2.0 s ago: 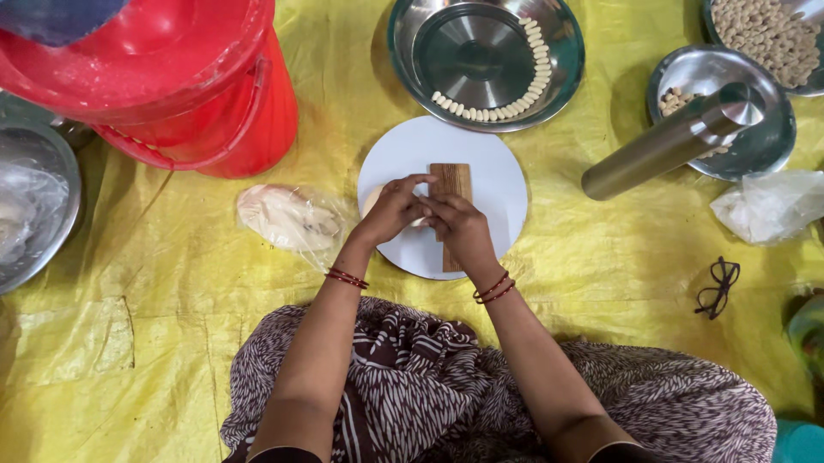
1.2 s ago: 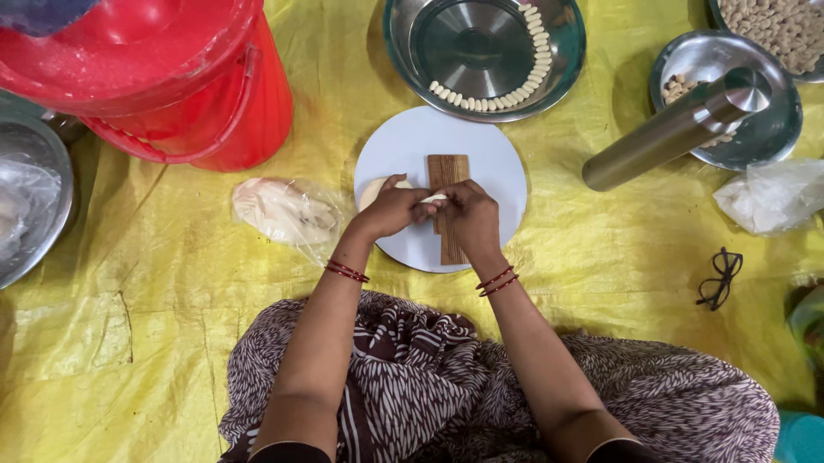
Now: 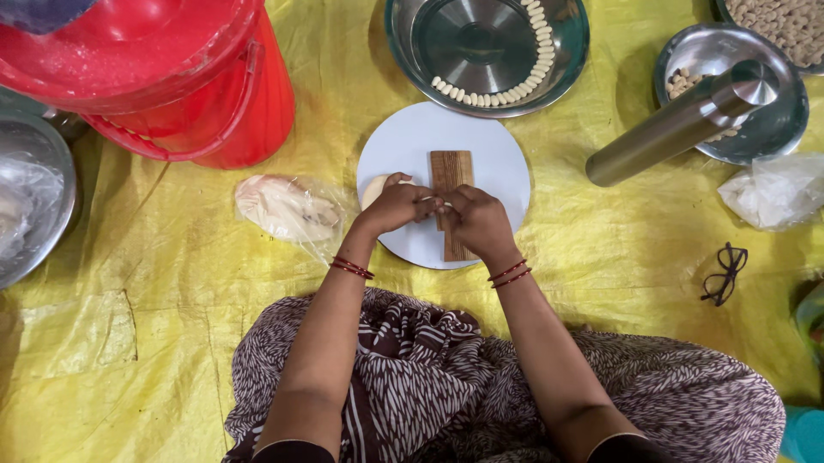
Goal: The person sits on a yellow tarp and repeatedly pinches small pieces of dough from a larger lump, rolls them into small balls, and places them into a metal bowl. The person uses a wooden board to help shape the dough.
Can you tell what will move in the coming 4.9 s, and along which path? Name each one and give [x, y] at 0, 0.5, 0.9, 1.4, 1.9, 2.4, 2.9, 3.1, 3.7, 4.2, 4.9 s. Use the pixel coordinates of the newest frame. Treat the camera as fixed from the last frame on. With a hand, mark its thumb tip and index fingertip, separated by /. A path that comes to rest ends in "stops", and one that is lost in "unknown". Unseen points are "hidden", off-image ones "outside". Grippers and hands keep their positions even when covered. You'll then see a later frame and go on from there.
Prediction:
strip of pale dough: [435, 203] [423, 197] [427, 187] [420, 197] [433, 196] [432, 200] [428, 192] [427, 196] [421, 202] [434, 195] [431, 194]
small dough piece: hidden hidden hidden hidden hidden hidden [490, 186] [515, 187] [499, 184] stops
left hand: [440, 203]/[435, 212] [430, 183]/[418, 203] [433, 193]/[444, 186] [430, 199]/[436, 163] [437, 200]/[438, 202] [437, 201]/[434, 209] [434, 187]/[424, 208] [436, 183]/[434, 207] [430, 178]/[413, 147] [430, 201]/[437, 205] [437, 197]/[432, 206]
right hand: [442, 206]/[439, 197] [493, 180]/[485, 179] [497, 173]/[505, 181] [431, 211]/[426, 186] [452, 203]/[438, 190] [444, 203]/[441, 195] [497, 180]/[489, 188] [514, 181]/[517, 187] [430, 211]/[427, 195] [449, 206]/[433, 188] [445, 204]/[432, 183]

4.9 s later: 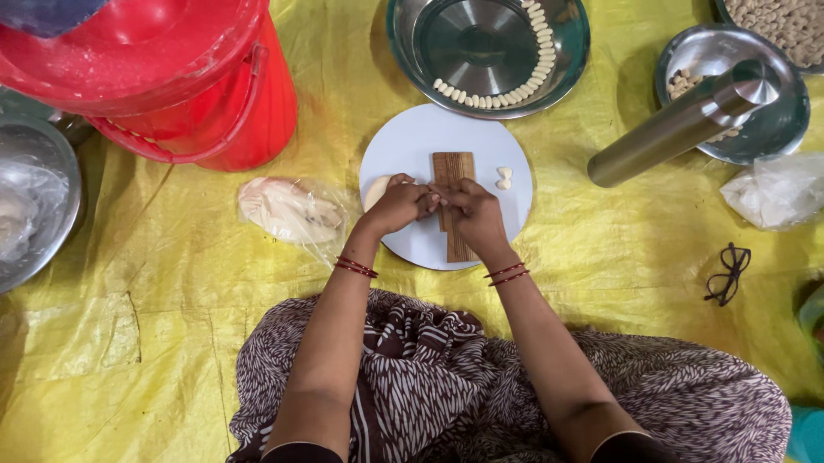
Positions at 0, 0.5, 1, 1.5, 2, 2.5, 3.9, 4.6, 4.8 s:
left hand: [440, 199]/[434, 207] [441, 209]/[439, 206] [437, 191]/[427, 211] [441, 195]/[441, 162] [446, 213]/[450, 176] [439, 197]/[437, 206] [432, 202]/[432, 156] [439, 205]/[442, 200] [438, 202]/[434, 209]
right hand: [448, 206]/[435, 184] [452, 209]/[445, 201] [519, 176]/[526, 178] [472, 191]/[463, 177] [449, 203]/[444, 192] [446, 209]/[439, 186] [503, 177]/[501, 167] [457, 201]/[445, 189] [448, 208]/[434, 191]

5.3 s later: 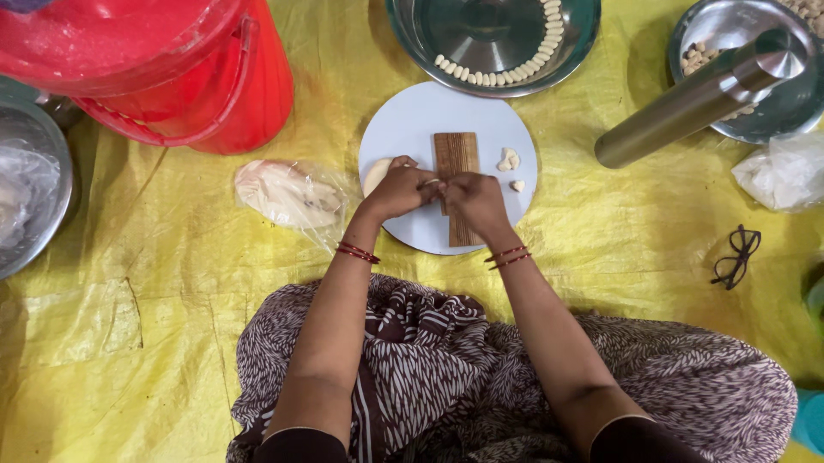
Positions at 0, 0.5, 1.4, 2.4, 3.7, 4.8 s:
strip of pale dough: [431, 183] [427, 160] [444, 179] [434, 164] [429, 186] [423, 179]
small dough piece: hidden [512, 160] [516, 177] [516, 177] [516, 177] hidden
left hand: [446, 182]/[433, 196] [434, 164]/[435, 173] [438, 184]/[442, 187] [435, 164]/[439, 178] [430, 185]/[443, 143] [428, 152]/[431, 126]
right hand: [451, 190]/[445, 192] [517, 160]/[527, 163] [459, 186]/[445, 169] [541, 156]/[536, 159] [442, 190]/[431, 175] [506, 152]/[510, 148]

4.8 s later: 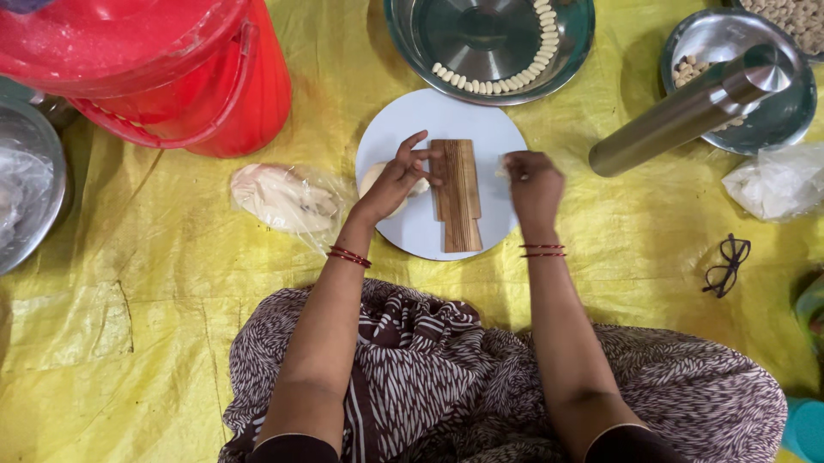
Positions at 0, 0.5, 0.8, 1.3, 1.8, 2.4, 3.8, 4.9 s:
strip of pale dough: [420, 185] [429, 190] [437, 185] [439, 187] [433, 188] [429, 181] [423, 191] [417, 174]
left hand: [424, 158]/[428, 133] [435, 175]/[445, 162] [433, 188]/[440, 186] [434, 184]/[434, 193] [434, 191]/[433, 194] [432, 175]/[423, 195] [418, 192]/[440, 156] [426, 179]/[422, 126]
right hand: [502, 159]/[506, 156] [437, 194]/[428, 187] [450, 187]/[439, 174] [449, 188]/[441, 177] [445, 196]/[437, 184] [535, 160]/[535, 155] [437, 196]/[428, 184] [480, 172]/[478, 159]

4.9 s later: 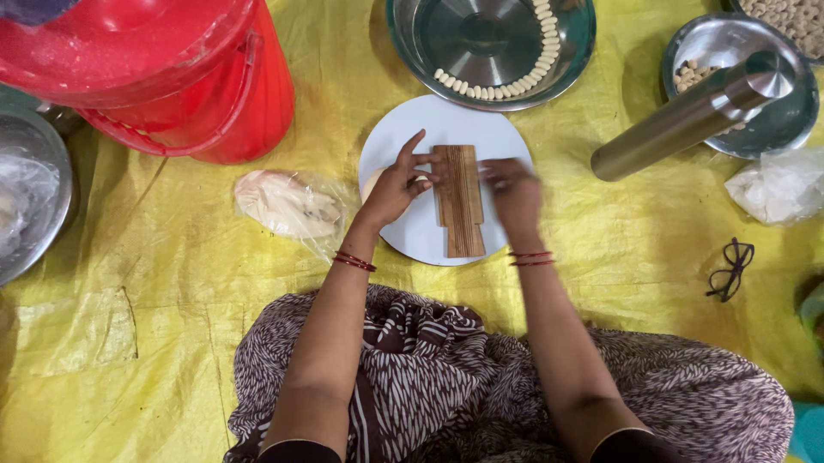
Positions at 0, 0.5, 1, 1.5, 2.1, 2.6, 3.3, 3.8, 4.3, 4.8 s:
left hand: [429, 185]/[425, 133] [435, 202]/[443, 158] [435, 189]/[439, 185] [435, 185]/[428, 196] [434, 183]/[426, 198] [431, 169]/[437, 177] [432, 181]/[444, 169] [427, 188]/[439, 157] [417, 190]/[436, 166] [383, 150]/[438, 130]
right hand: [483, 177]/[481, 165] [436, 195]/[429, 180] [445, 186]/[440, 178] [444, 193]/[434, 176] [519, 167]/[511, 167] [539, 170]/[535, 165] [440, 194]/[428, 185] [443, 196]/[432, 182] [439, 199]/[436, 198] [431, 194]/[446, 178]

